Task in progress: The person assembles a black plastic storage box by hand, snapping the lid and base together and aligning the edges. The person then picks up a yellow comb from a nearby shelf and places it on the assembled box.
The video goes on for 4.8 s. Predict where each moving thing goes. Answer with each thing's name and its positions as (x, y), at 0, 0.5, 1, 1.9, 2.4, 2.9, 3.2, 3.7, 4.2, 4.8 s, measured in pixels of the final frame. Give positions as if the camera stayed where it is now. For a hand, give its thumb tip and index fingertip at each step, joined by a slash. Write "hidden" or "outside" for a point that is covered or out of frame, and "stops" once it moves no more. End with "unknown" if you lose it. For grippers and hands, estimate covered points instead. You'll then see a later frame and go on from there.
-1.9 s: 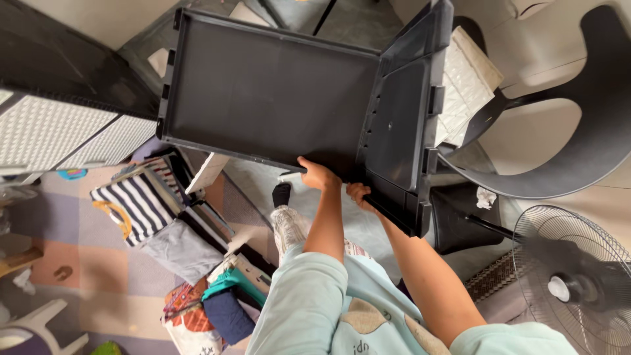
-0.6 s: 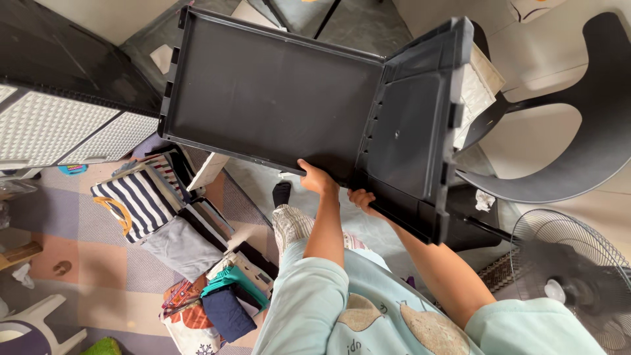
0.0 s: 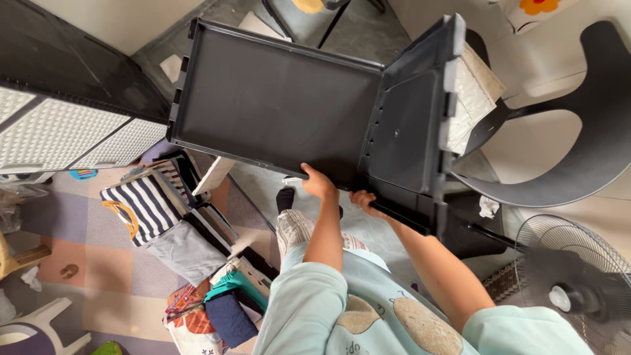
black plastic storage box panel assembly: (323, 118) (312, 112) (321, 106) (326, 113) (322, 102) (317, 97) (304, 100) (289, 94) (278, 99) (280, 103)
left hand: (304, 164)/(312, 167) (315, 164)/(304, 163) (292, 161)/(287, 159) (181, 147)/(194, 150) (205, 148)/(206, 140) (207, 145)/(217, 145) (213, 146)/(222, 148) (217, 144)/(225, 142) (222, 145)/(240, 150) (226, 147)/(243, 151)
right hand: (367, 187)/(362, 190) (366, 174)/(364, 175) (383, 167)/(362, 171) (241, 149)/(243, 154) (243, 148)/(238, 149) (225, 152)/(226, 162) (203, 156)/(198, 142) (192, 160)/(185, 147) (218, 168)/(220, 163) (227, 171)/(228, 168)

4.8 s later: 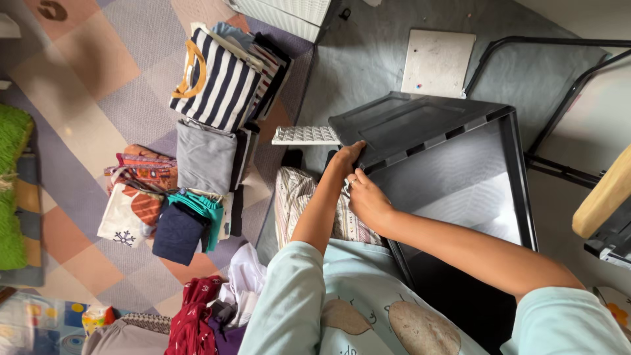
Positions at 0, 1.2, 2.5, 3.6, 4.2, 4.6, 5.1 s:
black plastic storage box panel assembly: (444, 187) (473, 268) (487, 311) (477, 303) outside outside outside
left hand: (364, 139)/(365, 154) (479, 114)/(476, 121) (527, 188)/(537, 187) outside outside outside outside
right hand: (361, 203)/(363, 198) (505, 117)/(491, 135) (513, 240)/(521, 230) outside outside outside outside

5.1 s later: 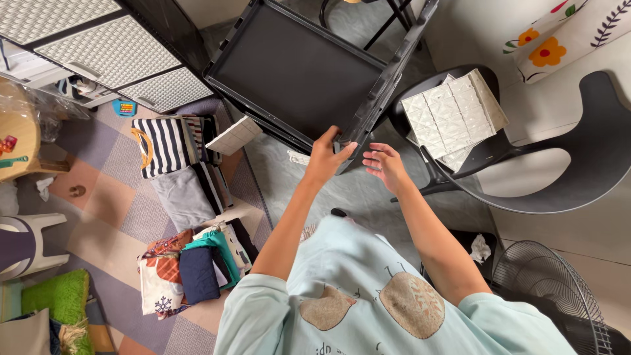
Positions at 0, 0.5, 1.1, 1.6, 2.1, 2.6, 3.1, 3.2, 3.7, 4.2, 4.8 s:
black plastic storage box panel assembly: (311, 79) (314, 88) (327, 95) (331, 118) (333, 117) (336, 116) (328, 128) (317, 130) (291, 134) (292, 155) (289, 150)
left hand: (357, 144)/(346, 139) (343, 170)/(343, 153) (357, 166)/(350, 155) (356, 157)/(347, 153) (359, 159)/(343, 153) (350, 165)/(344, 159) (313, 178)/(293, 176) (301, 180)/(274, 171) (269, 182)/(245, 175) (267, 187)/(246, 180) (255, 187)/(237, 177)
right hand: (375, 154)/(371, 146) (365, 166)/(363, 157) (368, 156)/(366, 149) (362, 148)/(367, 147) (361, 153)/(372, 140) (391, 106)/(400, 89) (363, 131)/(374, 113) (354, 134)/(367, 117) (341, 139)/(348, 130) (334, 142)/(343, 124) (336, 136)/(342, 121)

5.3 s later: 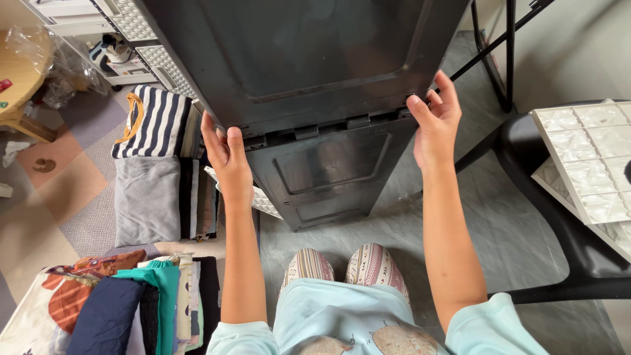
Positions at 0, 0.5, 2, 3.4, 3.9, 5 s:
black plastic storage box panel assembly: (320, 84) (346, 77) (382, 56) outside outside (372, 12)
left hand: (233, 127)/(210, 106) (298, 135)/(278, 106) (373, 108)/(358, 105) (362, 60)/(333, 60) (314, 75)/(301, 80) (328, 86)/(315, 87)
right hand: (408, 99)/(426, 70) (460, 64)/(488, 42) (378, 127)/(375, 125) (365, 86)/(364, 81) (500, 41)/outside (512, 10)/(490, 19)

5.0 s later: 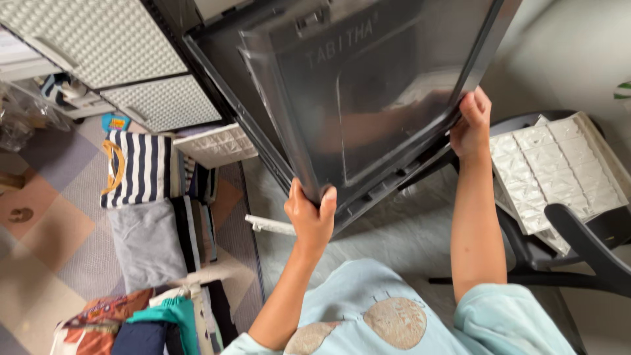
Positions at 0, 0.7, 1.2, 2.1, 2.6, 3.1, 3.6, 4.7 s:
black plastic storage box panel assembly: (355, 104) (345, 106) (343, 104) (346, 113) (349, 122) (359, 145) (365, 148) (368, 132)
left hand: (332, 186)/(319, 181) (331, 180)/(332, 184) (314, 157)/(312, 155) (306, 161)/(308, 161) (300, 167)/(279, 155) (349, 197)/(334, 181) (349, 203)/(335, 184) (341, 216)/(330, 212)
right hand: (471, 93)/(453, 90) (379, 171)/(424, 141) (309, 189)/(328, 181) (307, 180)/(319, 178) (346, 183)/(344, 192) (362, 194)/(368, 190) (358, 201)/(361, 203) (450, 137)/(459, 114)

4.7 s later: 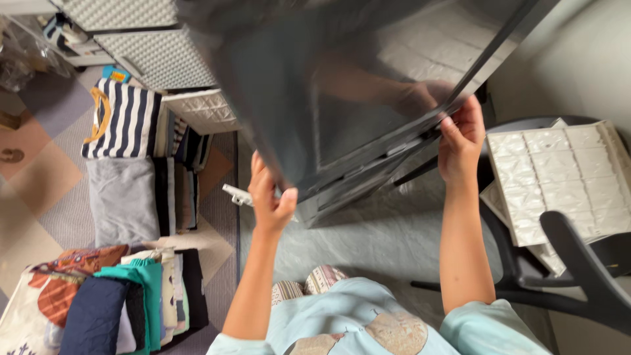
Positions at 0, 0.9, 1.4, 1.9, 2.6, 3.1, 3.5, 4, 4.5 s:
black plastic storage box panel assembly: (345, 94) (326, 70) outside outside outside outside outside outside outside
left hand: (293, 188)/(286, 183) (303, 178)/(290, 164) (243, 113)/(241, 88) unknown
right hand: (445, 118)/(461, 92) (452, 104)/(458, 73) (441, 94)/(460, 75) (441, 109)/(444, 95) (482, 125)/(475, 125) (466, 104)/(459, 101) (476, 44)/(455, 58) (442, 70)/(434, 72) (463, 46)/(457, 47)

